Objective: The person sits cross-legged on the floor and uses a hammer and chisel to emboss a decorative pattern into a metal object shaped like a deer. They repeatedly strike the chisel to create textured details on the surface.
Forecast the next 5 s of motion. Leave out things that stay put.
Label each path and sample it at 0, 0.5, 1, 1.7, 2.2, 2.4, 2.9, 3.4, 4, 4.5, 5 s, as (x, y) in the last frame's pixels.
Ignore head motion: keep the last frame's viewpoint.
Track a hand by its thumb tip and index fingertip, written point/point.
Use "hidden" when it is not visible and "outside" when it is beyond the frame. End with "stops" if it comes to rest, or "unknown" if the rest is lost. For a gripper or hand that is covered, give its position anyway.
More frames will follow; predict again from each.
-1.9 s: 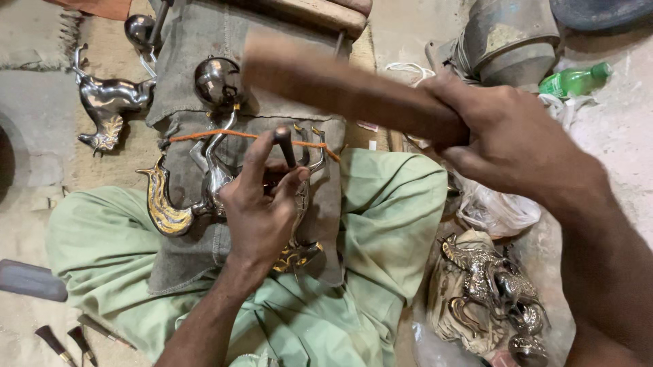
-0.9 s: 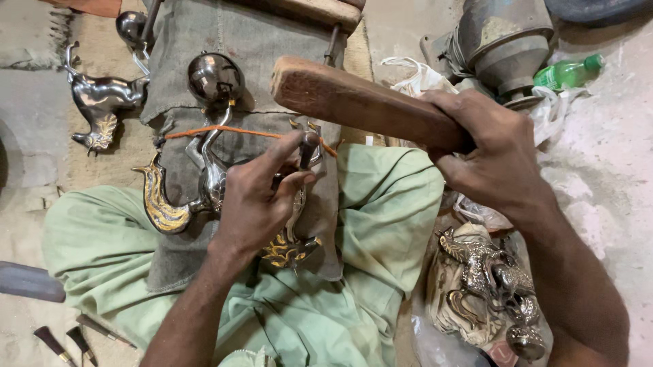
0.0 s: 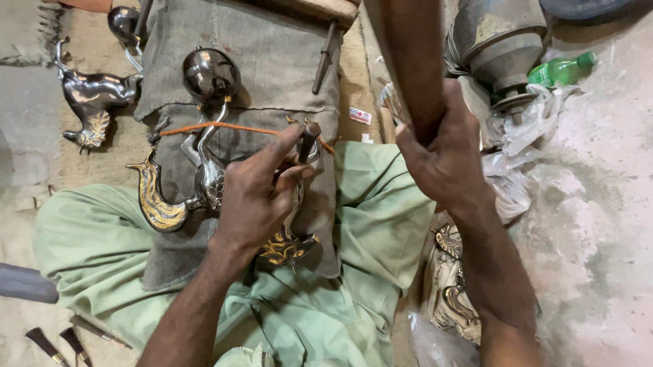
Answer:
wooden mallet stick: (413, 61) (357, 107) (358, 118) (367, 110) (405, 114) (424, 97) (360, 139) (367, 137) (349, 112) (393, 98) (397, 102)
dark metal chisel: (307, 146) (308, 146) (307, 151) (311, 145) (272, 129) (313, 144) (308, 160) (309, 152) stops
left hand: (302, 169)/(301, 125) (290, 171)/(304, 123) (296, 170)/(300, 115) (287, 172)/(305, 121) (293, 157)/(269, 103) (307, 173)/(310, 119) (305, 175)/(307, 125) (304, 176)/(309, 127) (301, 177)/(310, 130) stops
right hand: (415, 127)/(414, 94) (415, 136)/(419, 97) (421, 135)/(413, 103) (412, 145)/(417, 109) (417, 164)/(450, 123) (402, 172)/(445, 124) (405, 177)/(411, 123) (403, 185)/(406, 134) (384, 158)/(395, 114) (391, 158)/(409, 112) (392, 163)/(394, 128)

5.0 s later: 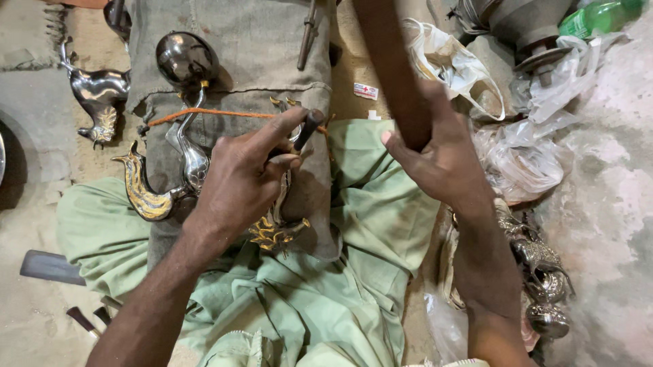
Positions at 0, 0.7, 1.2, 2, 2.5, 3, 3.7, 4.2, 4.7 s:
wooden mallet stick: (396, 71) (339, 105) (414, 68) (333, 100) (341, 87) (335, 103) (352, 89) (377, 57) (397, 50)
dark metal chisel: (306, 133) (303, 139) (276, 130) (288, 142) (296, 139) (293, 140) (295, 130) (299, 131) (303, 132)
left hand: (295, 155)/(303, 107) (295, 156)/(306, 104) (280, 161)/(266, 107) (280, 166)/(283, 115) (276, 164)/(291, 113) (278, 163)/(289, 110) (281, 159)/(287, 105) (283, 158)/(294, 103) (288, 164)/(297, 112)
right hand: (394, 140)/(394, 101) (387, 147)/(394, 102) (382, 135)/(402, 89) (391, 132)/(388, 92) (385, 117)/(391, 85) (381, 124)/(382, 91) (388, 126)/(391, 96) (386, 122)/(403, 108) (379, 133)/(394, 108)

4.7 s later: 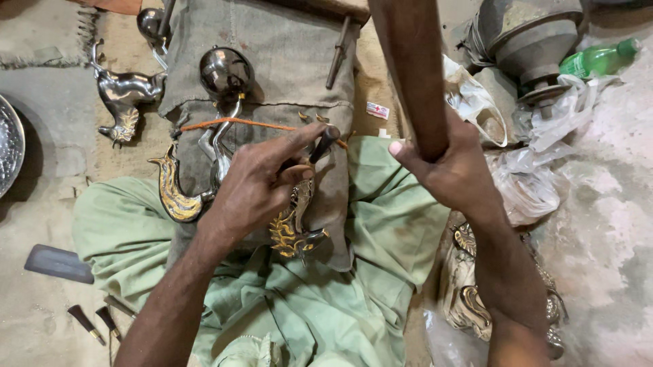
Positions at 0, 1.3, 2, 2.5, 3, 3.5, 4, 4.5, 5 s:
wooden mallet stick: (416, 76) (337, 112) (371, 86) (411, 66) (374, 92) (359, 118) (359, 116) (371, 128) (404, 195)
dark metal chisel: (322, 146) (309, 149) (316, 144) (318, 146) (320, 145) (320, 147) (314, 145) (313, 148) (351, 172)
left hand: (305, 174)/(320, 126) (303, 174)/(303, 119) (305, 174)/(308, 126) (306, 176)/(312, 130) (304, 177)/(316, 129) (300, 175)/(318, 122) (306, 172)/(309, 124) (303, 170)/(309, 119) (321, 184)/(364, 160)
right hand: (394, 152)/(410, 130) (383, 142)/(384, 117) (398, 139)/(403, 113) (398, 149)/(402, 120) (405, 158)/(405, 132) (406, 156)/(403, 123) (405, 143)/(410, 121) (406, 170)/(409, 139) (380, 243)/(396, 230)

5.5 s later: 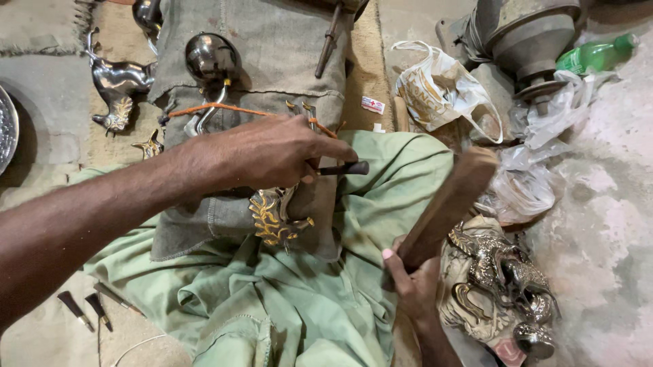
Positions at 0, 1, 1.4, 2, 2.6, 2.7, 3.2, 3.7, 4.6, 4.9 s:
wooden mallet stick: (443, 214) (410, 200) (404, 200) (392, 205) (414, 211) (406, 209) (405, 214) (385, 232) (403, 245) (398, 247)
dark metal chisel: (342, 169) (342, 156) (342, 155) (343, 156) (342, 158) (343, 159) (343, 163) (343, 188) (343, 184) (343, 198)
left hand: (311, 175)/(359, 152) (312, 175)/(353, 139) (314, 172)/(353, 137) (311, 169)/(356, 138) (312, 170)/(357, 142) (310, 172)/(352, 143) (313, 174)/(353, 149) (312, 199)/(353, 179) (314, 190)/(352, 174) (311, 199)/(361, 192)
right hand: (386, 254)/(400, 242) (392, 242)/(410, 221) (394, 244)/(411, 229) (386, 246)/(399, 231) (386, 252)/(404, 234) (390, 248)/(409, 230) (385, 255)/(406, 239) (363, 274)/(382, 258) (372, 281)/(392, 268) (369, 286)/(387, 268)

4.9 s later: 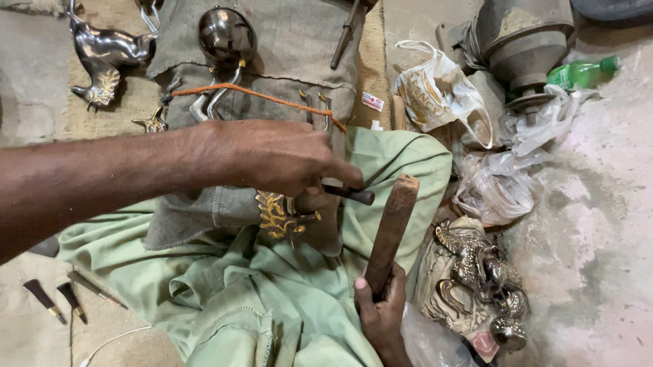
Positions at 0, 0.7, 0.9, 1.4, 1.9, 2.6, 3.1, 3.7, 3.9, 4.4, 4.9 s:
wooden mallet stick: (389, 243) (413, 256) (416, 259) (383, 252) (421, 259) (421, 213) (395, 184) (413, 173) (408, 179) (460, 183) (395, 192)
dark metal chisel: (347, 193) (349, 191) (348, 192) (348, 194) (348, 193) (343, 161) (338, 163) stops
left hand: (315, 193)/(365, 188) (323, 198)/(362, 191) (321, 196)/(360, 188) (319, 191)/(348, 187) (318, 194)/(355, 190) (309, 173)/(348, 150) (307, 174)/(351, 148) (302, 176)/(344, 145) (306, 177)/(350, 149) (309, 178)/(350, 150) (305, 175)/(352, 149)
right hand: (359, 280)/(377, 263) (367, 286)/(380, 270) (364, 283)/(381, 265) (368, 291)/(380, 277) (373, 289)/(385, 270) (387, 246)/(404, 240) (397, 218)/(409, 202) (397, 204)/(413, 188) (399, 208)/(417, 193) (401, 215)/(419, 199) (396, 222)/(409, 210)

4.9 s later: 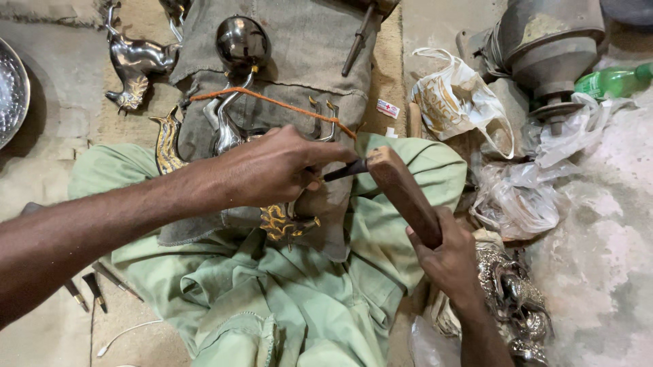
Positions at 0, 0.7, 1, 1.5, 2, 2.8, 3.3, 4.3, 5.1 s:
wooden mallet stick: (408, 201) (408, 202) (386, 185) (353, 206) (407, 212) (379, 239) (403, 231) (400, 238) (388, 241)
dark metal chisel: (345, 170) (346, 163) (164, 106) (170, 57) (339, 173) (343, 187) (339, 180) (340, 182) (342, 186)
engraved metal animal figurine with gold mane and tail: (260, 160) (260, 160) (264, 157) (266, 152) (256, 143) stops
left hand: (314, 179)/(361, 155) (312, 170)/(357, 145) (204, 126)/(159, 87) (197, 70)/(157, 32) (311, 189)/(348, 159) (311, 191)/(357, 183) (314, 192)/(355, 173) (310, 192)/(356, 178) (307, 190)/(350, 181)
right hand: (408, 231)/(423, 220) (401, 233)/(420, 223) (342, 247)/(349, 220) (310, 260)/(315, 232) (361, 255)/(385, 238) (358, 279)/(379, 262) (368, 276)/(394, 245) (371, 283)/(401, 266) (365, 286)/(386, 273)

